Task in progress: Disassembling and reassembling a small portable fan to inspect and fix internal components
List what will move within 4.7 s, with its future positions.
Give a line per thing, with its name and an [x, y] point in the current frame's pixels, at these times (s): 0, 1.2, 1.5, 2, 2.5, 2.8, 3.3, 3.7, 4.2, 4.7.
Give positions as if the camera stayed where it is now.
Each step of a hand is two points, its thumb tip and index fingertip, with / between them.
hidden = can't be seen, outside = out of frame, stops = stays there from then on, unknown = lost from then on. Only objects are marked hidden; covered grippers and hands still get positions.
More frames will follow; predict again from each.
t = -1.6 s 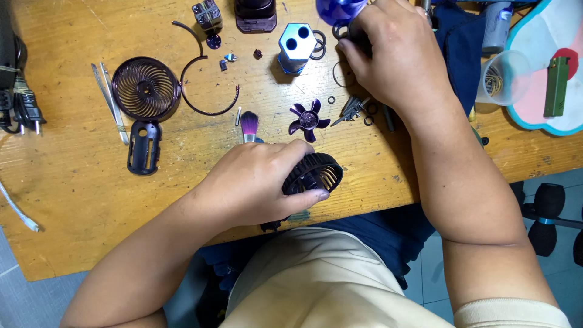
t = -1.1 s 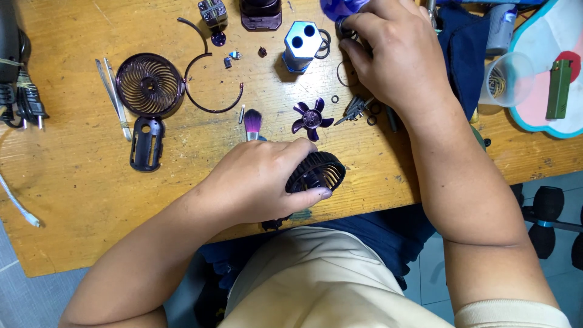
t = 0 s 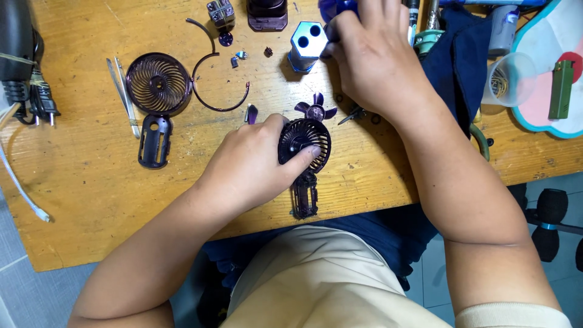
purple fan housing with handle: [304, 157] [272, 94] stops
black rubber O-ring: hidden [320, 115] [314, 109] [309, 106] [368, 80] [348, 120] [314, 139] stops
black rubber O-ring: hidden [316, 116] [309, 110] [305, 107] [301, 108] [299, 109] [294, 110] [313, 126] [313, 126] [336, 121]
black rubber O-ring: hidden [314, 116] [306, 111] [303, 109] [298, 110] [295, 111] [290, 113] [309, 128] [308, 127] [303, 112]
black rubber O-ring: hidden [309, 117] [302, 111] [298, 109] [294, 110] [291, 111] [287, 112] [304, 127] [304, 126] [299, 111]
black rubber O-ring: hidden [305, 118] [298, 112] [295, 110] [291, 111] [288, 112] [284, 113] [301, 127] [301, 126] [295, 112]
left hand: [315, 152]/[278, 141] [306, 134]/[314, 90] [307, 130]/[306, 84] [309, 131]/[308, 88] [338, 203]/[354, 184] [332, 180]/[339, 168] [301, 122]/[297, 96] [307, 142]/[311, 111] [306, 146]/[312, 114] [307, 130]/[307, 98]
right hand: [337, 46]/[345, 34] [323, 132]/[319, 120] [313, 127]/[305, 106] [313, 119]/[301, 103] [367, 84]/[369, 85] [361, 134]/[348, 126] [334, 149]/[335, 152] [326, 147]/[323, 90] [317, 141]/[313, 111] [341, 116]/[345, 105]

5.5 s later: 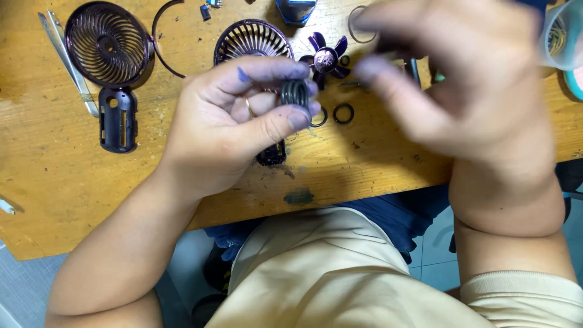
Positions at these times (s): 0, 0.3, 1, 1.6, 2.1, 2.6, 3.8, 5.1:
black rubber O-ring: [300, 95] [313, 110] [343, 128] [334, 145] [333, 145] [346, 110] hidden [335, 149]
black rubber O-ring: [293, 95] [306, 109] [276, 66] [278, 73] [275, 73] [282, 75] [284, 80] [301, 103]
black rubber O-ring: [289, 95] [301, 109] [270, 66] [273, 73] [269, 73] [278, 75] [280, 80] [296, 103]
left hand: [299, 120]/[299, 72] [309, 133]/[312, 82] [288, 90]/[278, 41] [289, 96]/[277, 47] [288, 95]/[275, 45] [293, 99]/[283, 49] [297, 104]/[287, 54] [309, 135]/[302, 78]
right hand: [363, 56]/[362, 28] [320, 99]/[302, 90] [352, 124]/[355, 112] [369, 115]/[363, 97] [338, 143]/[346, 130] [356, 105]/[356, 96] [343, 141]/[358, 107] [328, 138]/[373, 115]

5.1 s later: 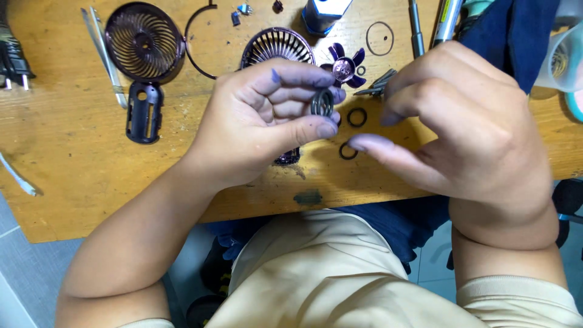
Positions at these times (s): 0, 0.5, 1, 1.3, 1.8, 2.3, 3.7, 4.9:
black rubber O-ring: [324, 104] [379, 118] [378, 145] stops
black rubber O-ring: [320, 104] [321, 106] [321, 129] [322, 141] [323, 156] stops
left hand: [331, 134]/[328, 81] [332, 132]/[329, 92] [311, 166]/[329, 158] [322, 167]/[338, 137] [256, 59]/[228, 79] [275, 75]/[249, 82] [277, 63]/[254, 72] [288, 69]/[262, 73]
right hand: [349, 137]/[393, 118] [384, 130]/[394, 124] [397, 153]/[400, 144] [414, 148]/[411, 148] [423, 143]/[417, 137] [347, 191]/[348, 169] [320, 136]/[319, 130] [313, 134]/[321, 115]

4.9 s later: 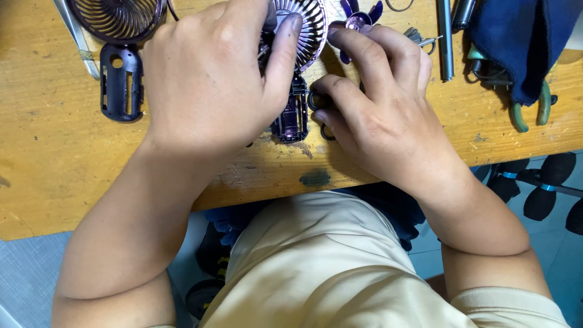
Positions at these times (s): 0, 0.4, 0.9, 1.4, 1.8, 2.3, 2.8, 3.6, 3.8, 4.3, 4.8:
black rubber O-ring: [329, 131] [329, 131] [329, 131] [331, 129] [330, 105] [321, 101] [322, 102] [335, 139] stops
left hand: [290, 22]/[257, 28] [292, 26]/[259, 30] [295, 27]/[259, 32] [293, 22]/[256, 35] [292, 23]/[259, 29] [292, 26]/[262, 24] [293, 27]/[258, 28] outside/[208, 2] outside [266, 3]/outside [252, 3]/outside
right hand: [317, 106]/[328, 82] [314, 112]/[326, 84] [318, 110]/[330, 76] [321, 145]/[336, 108] [322, 110]/[337, 84] [311, 107]/[326, 85] [317, 111]/[327, 83] [429, 106]/[425, 85] [356, 154]/[348, 139] [362, 116]/[358, 101] [343, 105]/[336, 93]

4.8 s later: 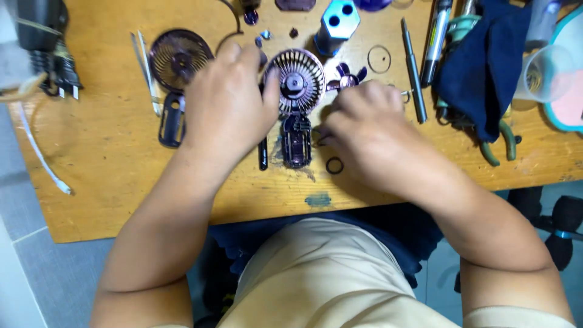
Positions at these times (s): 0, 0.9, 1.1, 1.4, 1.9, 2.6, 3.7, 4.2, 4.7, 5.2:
purple fan housing with handle: [294, 100] [327, 108] [324, 108] [325, 109] [323, 105] [325, 107] [310, 103] [322, 103] stops
black rubber O-ring: [321, 135] [335, 93] [333, 98] [335, 100] [330, 108] [328, 119] [314, 96] [329, 99] [334, 102] [334, 103]
left hand: [275, 68]/[256, 63] [338, 126]/[322, 35] [325, 110]/[318, 28] [325, 109]/[328, 30] [328, 118]/[338, 45] [324, 124]/[347, 58] [312, 105]/[308, 35] [326, 114]/[323, 43] [326, 111]/[327, 49] [324, 111]/[326, 54]
right hand: [341, 139]/[336, 131] [347, 88]/[350, 79] [343, 92]/[346, 83] [349, 91]/[351, 86] [338, 100]/[331, 90] [334, 108]/[330, 101] [364, 91]/[348, 80] [344, 96]/[343, 82] [345, 94]/[353, 95] [348, 92]/[354, 92]

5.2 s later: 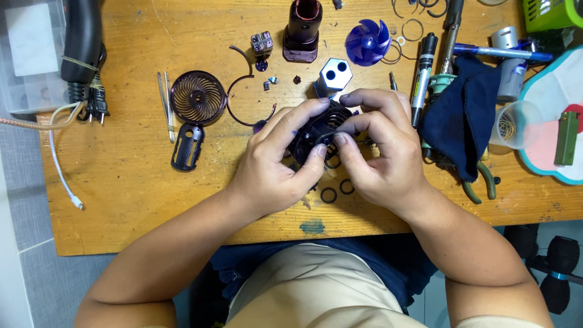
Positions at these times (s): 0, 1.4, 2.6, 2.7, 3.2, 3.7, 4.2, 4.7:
left hand: [319, 147]/[322, 102] [315, 142]/[316, 93] [311, 130]/[316, 89] [311, 129]/[316, 89] [310, 130]/[319, 91] [310, 133]/[319, 93] stops
right hand: [340, 132]/[345, 132] [330, 143]/[334, 127] stops

